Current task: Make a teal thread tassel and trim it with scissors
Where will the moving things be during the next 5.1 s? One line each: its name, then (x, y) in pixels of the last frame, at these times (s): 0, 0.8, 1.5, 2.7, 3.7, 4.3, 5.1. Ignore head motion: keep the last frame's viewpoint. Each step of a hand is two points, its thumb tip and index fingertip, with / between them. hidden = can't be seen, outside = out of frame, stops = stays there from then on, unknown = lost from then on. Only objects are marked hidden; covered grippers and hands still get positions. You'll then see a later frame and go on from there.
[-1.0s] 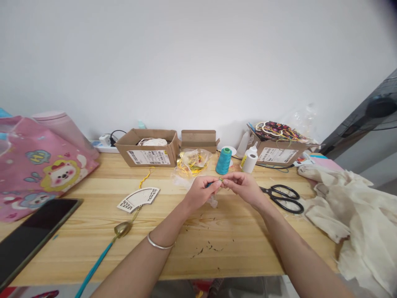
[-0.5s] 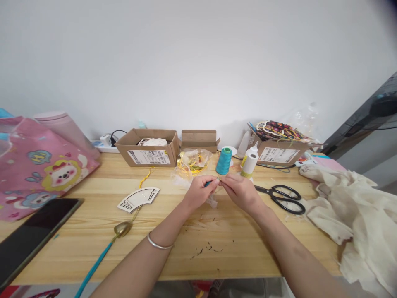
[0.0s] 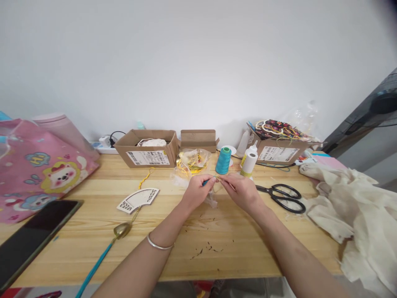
teal thread tassel: (205, 182) (210, 183) (208, 183) (208, 181) (211, 186) (210, 185) (209, 196)
left hand: (216, 178)/(216, 187) (220, 181)/(222, 179) (221, 180)/(219, 190) (218, 179)/(219, 183) (221, 186)/(222, 191) (222, 186)/(221, 194) (222, 183)/(221, 192)

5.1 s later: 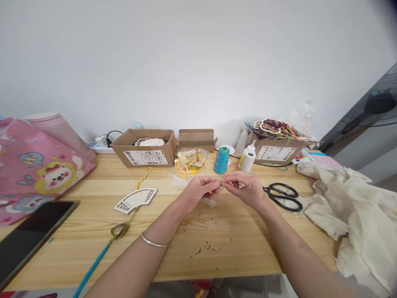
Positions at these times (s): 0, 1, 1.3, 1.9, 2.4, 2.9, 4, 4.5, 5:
teal thread tassel: (207, 195) (209, 183) (207, 183) (205, 186) (204, 188) (204, 190) (209, 184) (207, 182) (205, 180)
left hand: (221, 183)/(220, 191) (219, 183)/(221, 187) (218, 180)/(220, 182) (219, 184)/(223, 184) (214, 174)/(214, 183) (215, 176)/(214, 184) (220, 183)/(222, 188) (219, 181)/(221, 184) (216, 177)/(217, 180)
right hand: (223, 183)/(222, 185) (221, 178)/(222, 181) (221, 176)/(223, 181) (221, 179)/(221, 186) (224, 176)/(222, 172) (216, 182)/(213, 183) (226, 175)/(223, 178) (226, 175)/(223, 177) (223, 177)/(223, 181)

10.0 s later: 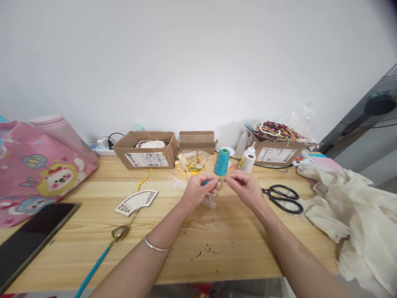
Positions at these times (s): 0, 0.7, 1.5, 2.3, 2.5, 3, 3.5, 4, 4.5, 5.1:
teal thread tassel: (205, 183) (207, 194) (207, 193) (208, 193) (207, 191) (205, 185) (204, 180) (205, 181) (210, 186) (206, 182)
left hand: (219, 180)/(219, 185) (219, 181)/(219, 190) (219, 180)/(220, 185) (220, 180)/(222, 183) (219, 179)/(222, 181) (217, 177)/(221, 180) (214, 175)/(216, 177) (217, 177)/(219, 180) (222, 185)/(225, 187) (218, 180)/(219, 181)
right hand: (225, 179)/(223, 184) (222, 183)/(217, 171) (226, 179)/(220, 177) (227, 178)/(224, 178) (224, 176)/(220, 172) (215, 184)/(218, 173) (216, 183)/(220, 179) (220, 181)/(216, 179) (224, 180)/(220, 180) (221, 183)/(221, 189)

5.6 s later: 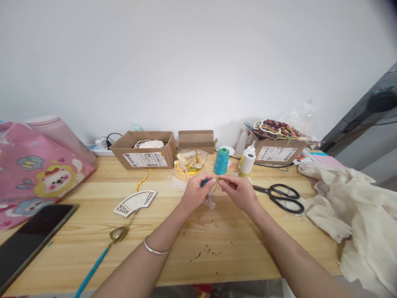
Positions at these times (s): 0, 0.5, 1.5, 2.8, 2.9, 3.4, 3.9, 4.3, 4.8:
teal thread tassel: (205, 182) (206, 183) (207, 183) (205, 196) (206, 197) (206, 195) (204, 193) (206, 182) (206, 183)

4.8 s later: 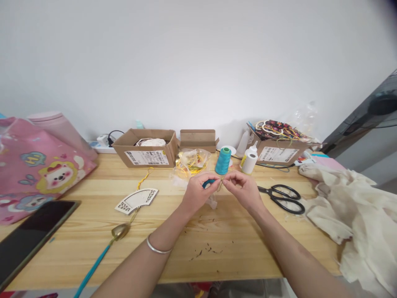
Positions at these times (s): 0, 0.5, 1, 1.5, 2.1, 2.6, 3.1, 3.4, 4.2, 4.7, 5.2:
teal thread tassel: (208, 182) (209, 193) stops
left hand: (220, 181)/(221, 182) (218, 176)/(222, 176) (221, 180)/(222, 179) (223, 183)/(225, 182) (221, 181)/(222, 179) (221, 181)/(223, 178) (220, 180)/(222, 177) (221, 180)/(224, 176) (220, 177)/(223, 191) stops

